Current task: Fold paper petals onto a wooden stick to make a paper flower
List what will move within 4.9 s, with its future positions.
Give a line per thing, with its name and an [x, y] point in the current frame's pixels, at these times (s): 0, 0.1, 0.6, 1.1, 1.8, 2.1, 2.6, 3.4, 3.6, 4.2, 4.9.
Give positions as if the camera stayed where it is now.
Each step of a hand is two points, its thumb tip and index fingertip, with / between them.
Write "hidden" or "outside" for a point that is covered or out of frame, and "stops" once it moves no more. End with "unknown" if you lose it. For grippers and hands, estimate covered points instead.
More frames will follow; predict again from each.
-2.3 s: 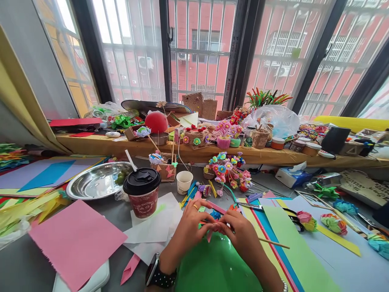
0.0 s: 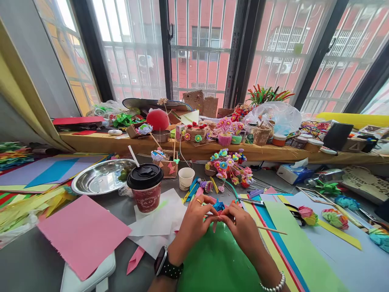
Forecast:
thin wooden stick: [246, 225] [245, 222] [235, 218] [234, 219] [240, 215] [243, 218] [242, 213] [247, 214] [246, 215] [246, 216] [249, 214]
left hand: [218, 217]/[219, 217] [218, 213]/[218, 209] [201, 192]/[212, 192] [204, 195]/[214, 189] [209, 202]/[219, 195] [209, 204]/[216, 194] [210, 201]/[213, 191] [222, 221]/[218, 199] [221, 220]/[219, 197] [221, 225]/[220, 210] [212, 210]/[212, 197]
right hand: [220, 212]/[221, 219] [222, 210]/[222, 217] [219, 214]/[218, 219] [217, 218]/[216, 221] [221, 215]/[220, 216] [222, 217]/[221, 216] [221, 219]/[226, 195] [224, 216]/[225, 196] [224, 216]/[223, 199] [222, 222]/[220, 204] [236, 210]/[230, 205]

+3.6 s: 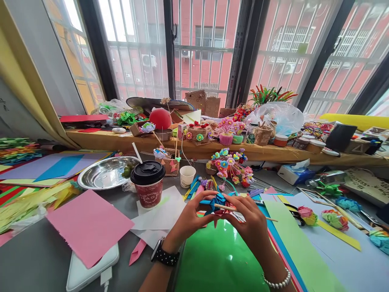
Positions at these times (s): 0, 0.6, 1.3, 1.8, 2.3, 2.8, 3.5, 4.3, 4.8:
blue and pink paper flower: [217, 206] [217, 214] [215, 205] [215, 197] [216, 196] [215, 197] [219, 197] [220, 209] [219, 215]
left hand: [220, 217]/[218, 194] [220, 222]/[219, 207] [212, 207]/[212, 195] [204, 192]/[214, 210] [205, 191]/[212, 206] [212, 198]/[208, 211] [216, 203]/[216, 215] [215, 204]/[214, 206] [219, 208]/[220, 199]
right hand: [223, 213]/[223, 197] [221, 220]/[220, 202] [235, 207]/[229, 203] [236, 207]/[230, 206] [234, 207]/[230, 210] [233, 206]/[229, 213] [234, 203]/[230, 206] [231, 205]/[229, 205] [229, 207]/[225, 208]

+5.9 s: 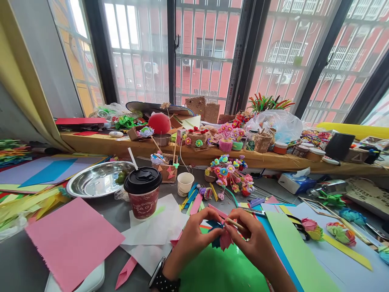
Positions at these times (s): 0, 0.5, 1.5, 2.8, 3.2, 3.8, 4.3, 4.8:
blue and pink paper flower: [221, 235] [221, 247] [224, 261] [222, 256] [221, 251] [222, 257] [222, 254] [220, 245]
thin wooden stick: [243, 228] [243, 234] [243, 238] [244, 238] [243, 237] [246, 237] [244, 236] [240, 232]
left hand: [225, 229]/[221, 223] [228, 241]/[221, 233] [224, 242]/[221, 237] [223, 236]/[221, 232] [223, 234]/[220, 230] [223, 235]/[220, 232] [224, 231]/[219, 229] [221, 228]/[217, 226]
right hand: [227, 225]/[226, 225] [227, 236]/[226, 232] [224, 240]/[228, 239] [226, 239]/[227, 233] [226, 235]/[227, 232] [227, 235]/[226, 234] [225, 231]/[226, 232] [224, 229]/[225, 230]

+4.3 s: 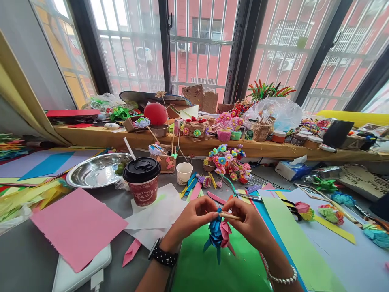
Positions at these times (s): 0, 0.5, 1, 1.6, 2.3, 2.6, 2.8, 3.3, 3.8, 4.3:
blue and pink paper flower: [219, 234] [217, 227] [221, 237] [219, 230] [220, 228] [218, 231] [219, 232] [219, 227] [220, 225] [222, 227]
thin wooden stick: [240, 218] [236, 216] [240, 219] [237, 217] [238, 217] [236, 218] [236, 217] [233, 212] [234, 214] [237, 214]

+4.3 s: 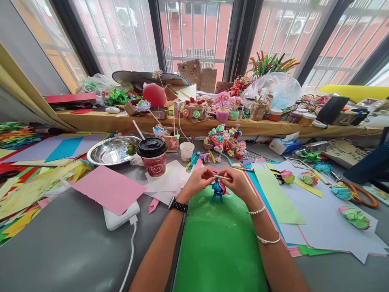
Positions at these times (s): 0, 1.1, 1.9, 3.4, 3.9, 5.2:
blue and pink paper flower: [218, 188] [216, 187] [216, 183] [216, 185] [217, 177] [214, 175]
left hand: [217, 179]/[215, 178] [217, 177]/[214, 175] [217, 176]/[215, 173] [218, 177]/[215, 171] [221, 179]/[220, 169] [221, 181]/[221, 170]
right hand: [219, 178]/[218, 178] [218, 178]/[217, 176] [220, 175]/[215, 171] [221, 172]/[217, 172] [223, 171]/[220, 168] [224, 173]/[219, 170]

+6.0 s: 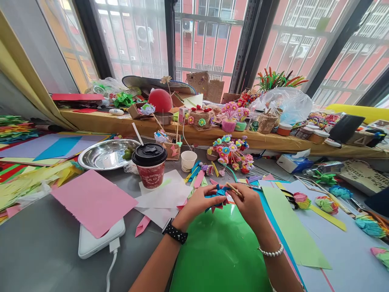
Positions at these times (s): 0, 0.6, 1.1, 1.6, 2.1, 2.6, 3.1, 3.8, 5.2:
blue and pink paper flower: [219, 197] [219, 205] [224, 209] [223, 210] [222, 209] [220, 206] [218, 197] [225, 182] [229, 185]
thin wooden stick: [241, 195] [241, 198] [240, 197] [237, 200] [235, 203] [235, 207] [245, 196] [243, 189] [244, 189]
left hand: [227, 198]/[228, 192] [220, 187]/[222, 190] [225, 191]/[223, 191] [224, 188]/[221, 194] [223, 187]/[219, 192] [220, 185]/[217, 192] [217, 182]/[214, 186] [222, 196]/[227, 192] [222, 198]/[231, 195]
right hand: [230, 191]/[224, 186] [230, 192]/[223, 189] [229, 193]/[226, 189] [228, 191]/[226, 195] [227, 193]/[223, 194] [225, 196]/[222, 197] [233, 189]/[230, 191] [231, 186]/[231, 191] [237, 182]/[235, 186]

